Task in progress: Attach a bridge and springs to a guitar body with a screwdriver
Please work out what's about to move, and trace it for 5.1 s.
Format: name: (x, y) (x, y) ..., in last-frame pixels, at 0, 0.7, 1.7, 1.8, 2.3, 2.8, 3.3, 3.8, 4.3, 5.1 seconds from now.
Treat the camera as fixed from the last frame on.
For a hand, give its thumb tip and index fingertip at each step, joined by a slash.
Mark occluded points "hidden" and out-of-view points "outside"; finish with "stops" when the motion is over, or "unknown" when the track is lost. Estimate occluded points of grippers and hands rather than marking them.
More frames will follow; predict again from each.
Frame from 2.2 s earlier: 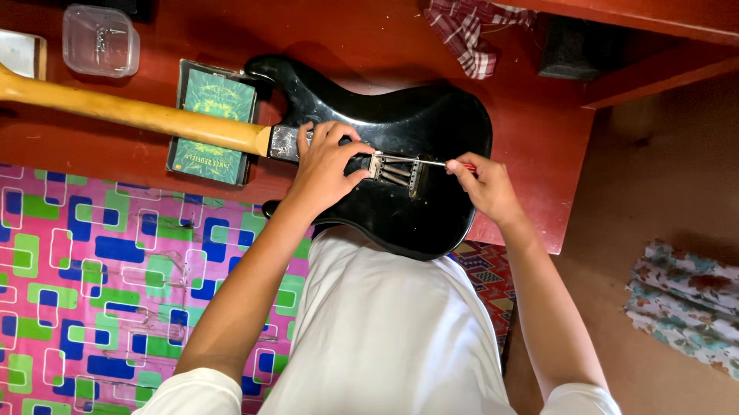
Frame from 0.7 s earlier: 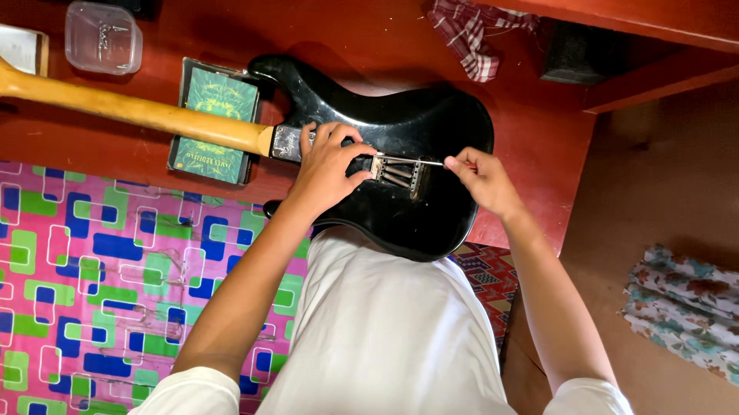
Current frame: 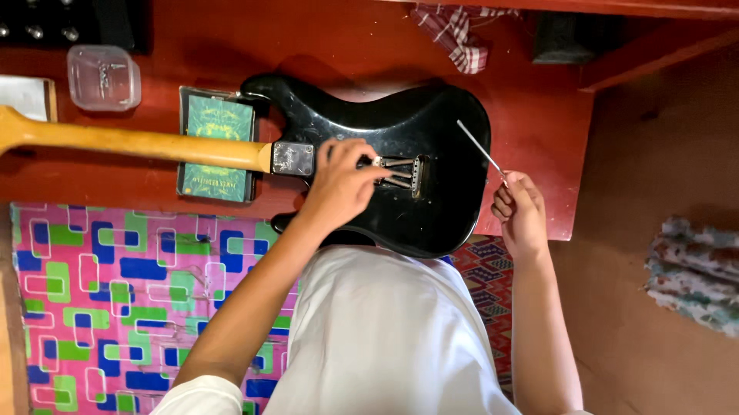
red-handled screwdriver: (494, 165) (464, 181) (465, 180) (466, 181) (468, 179) (466, 181) (466, 185) (468, 185) (468, 184) (249, 187)
left hand: (373, 180)/(385, 177) (384, 185)/(403, 186) (399, 196)/(408, 188) (400, 194)/(408, 188) (407, 191)/(413, 192) (399, 180)/(410, 179) (399, 171)/(419, 167) (404, 187)/(411, 191) (348, 141)/(369, 141) (256, 190)/(277, 186)
right hand: (510, 175)/(505, 179) (482, 194)/(475, 190) (482, 191)/(475, 188) (484, 191)/(475, 188) (486, 191)/(477, 188) (483, 192)/(475, 191) (483, 194)/(475, 191) (484, 193)/(475, 189) (486, 195)/(476, 192) (314, 223)/(312, 209)

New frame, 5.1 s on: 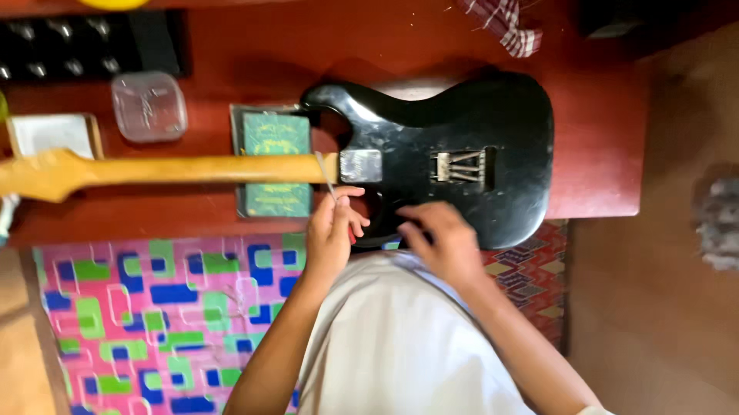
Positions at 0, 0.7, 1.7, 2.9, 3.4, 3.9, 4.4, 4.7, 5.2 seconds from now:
red-handled screwdriver: (335, 198) (336, 189) (337, 192) (340, 191) (342, 190) (340, 192) (330, 190) (250, 218) (172, 208)
left hand: (343, 200)/(362, 193) (335, 199)/(351, 197) (334, 202)/(346, 201) (338, 199)/(350, 198) (339, 198)/(352, 198) (338, 200)/(351, 200) (329, 201)/(340, 195) (249, 230)/(250, 227) (166, 217)/(171, 199)
right hand: (404, 226)/(400, 212) (436, 188)/(443, 176) (438, 183)/(440, 169) (440, 170)/(461, 139) (441, 171)/(468, 136) (439, 174)/(468, 139) (426, 191)/(434, 157) (346, 249)/(332, 228) (344, 232)/(347, 235)

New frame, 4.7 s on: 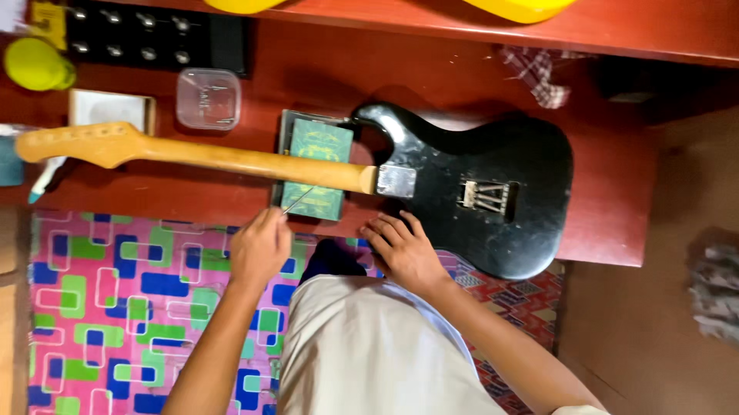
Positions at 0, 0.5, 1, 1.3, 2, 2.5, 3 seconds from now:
red-handled screwdriver: (284, 211) (209, 191) (196, 181) (194, 181) (195, 183) (186, 183) (176, 183)
left hand: (283, 222)/(283, 219) (203, 198)/(211, 183) (189, 186)/(195, 178) (189, 185)/(193, 178) (195, 187)/(195, 178) (186, 193)/(178, 177) outside
right hand: (371, 254)/(363, 231) (368, 239)/(371, 242) (366, 237)/(367, 241) (367, 238)/(367, 239) (367, 239)/(364, 237) (298, 252)/(303, 242) (163, 224)/(162, 185)

